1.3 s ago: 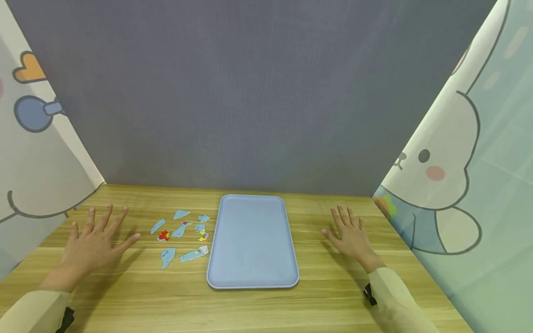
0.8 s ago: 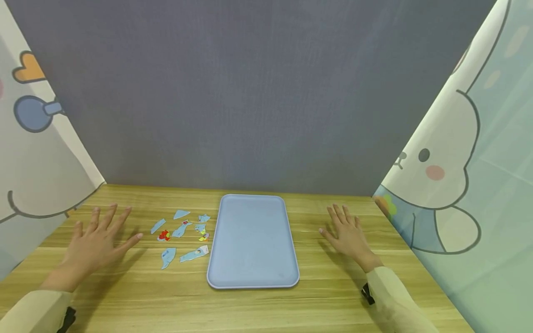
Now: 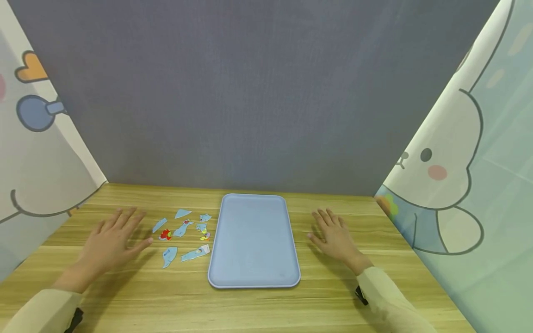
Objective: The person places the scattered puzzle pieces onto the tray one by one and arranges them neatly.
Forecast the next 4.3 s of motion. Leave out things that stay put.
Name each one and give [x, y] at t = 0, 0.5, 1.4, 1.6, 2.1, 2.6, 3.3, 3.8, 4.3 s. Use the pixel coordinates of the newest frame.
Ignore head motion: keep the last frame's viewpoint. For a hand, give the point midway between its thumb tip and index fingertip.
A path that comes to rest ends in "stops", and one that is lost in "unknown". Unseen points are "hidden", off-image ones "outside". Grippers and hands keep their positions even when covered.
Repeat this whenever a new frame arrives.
left hand: [140, 228] [151, 236] [165, 250] [167, 253] [167, 259] stops
right hand: [312, 227] [302, 233] [291, 240] [290, 241] [288, 243] stops

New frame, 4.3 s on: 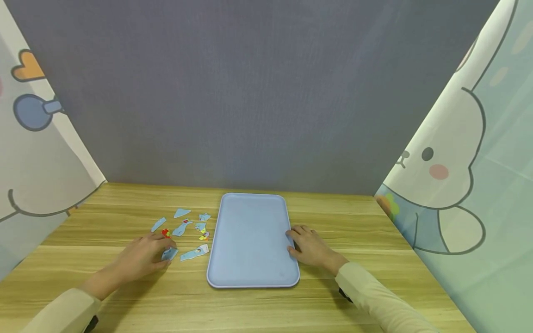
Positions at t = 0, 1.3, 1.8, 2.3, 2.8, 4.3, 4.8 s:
light blue tapered puzzle piece: [169, 253] [188, 239] [198, 233] [208, 226] [218, 218] [233, 207] [234, 206]
left hand: [166, 261] [188, 245] [197, 238] [208, 230] [219, 223] [231, 211] [233, 210]

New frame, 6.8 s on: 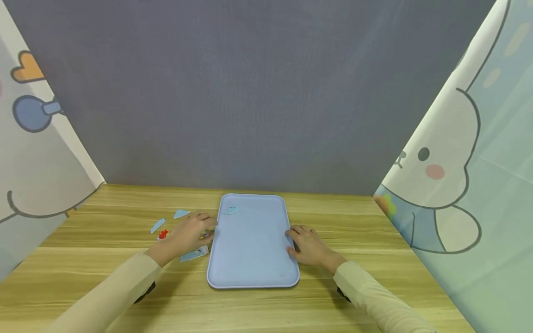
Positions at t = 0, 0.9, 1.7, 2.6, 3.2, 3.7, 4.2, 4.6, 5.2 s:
long blue puzzle piece with white end: [194, 254] [195, 253] [195, 251] [195, 248] [206, 231] [220, 223] [232, 217] [239, 212] [245, 208]
left hand: [211, 235] [192, 256] [191, 255] [191, 252] [203, 234] [219, 226] [231, 220] [236, 215] [243, 211]

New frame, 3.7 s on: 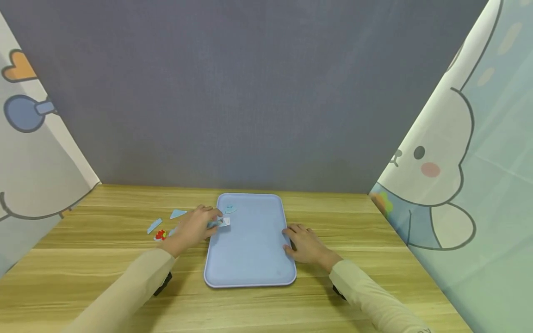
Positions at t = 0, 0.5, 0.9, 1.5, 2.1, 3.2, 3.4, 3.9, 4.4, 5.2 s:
long blue puzzle piece with white end: [217, 223] [230, 217] [236, 212] [242, 207] [247, 204] [253, 206] [254, 205] [257, 204] [255, 209] [255, 209]
left hand: [216, 226] [228, 220] [233, 215] [241, 210] [246, 208] [252, 209] [253, 208] [256, 207] [255, 207] [240, 213]

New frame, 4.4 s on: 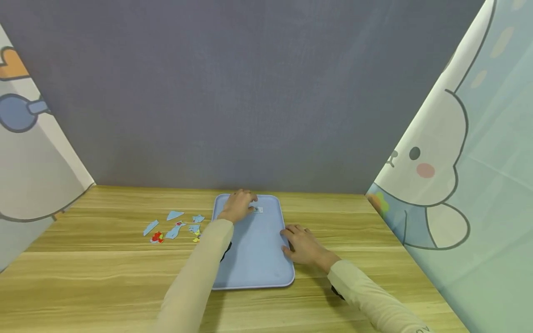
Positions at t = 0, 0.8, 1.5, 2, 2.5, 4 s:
left hand: [253, 208] [238, 214] [217, 223] [202, 229] [197, 235] [196, 241]

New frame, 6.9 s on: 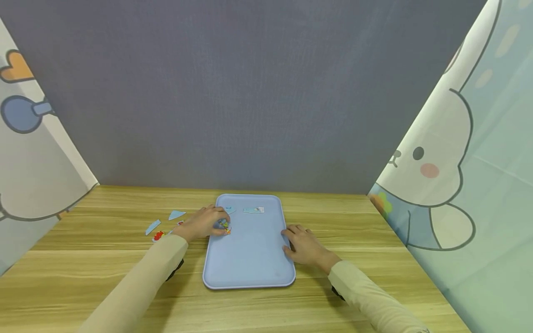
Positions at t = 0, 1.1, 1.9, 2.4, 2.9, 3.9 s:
left hand: [225, 233] [206, 222] [194, 224] stops

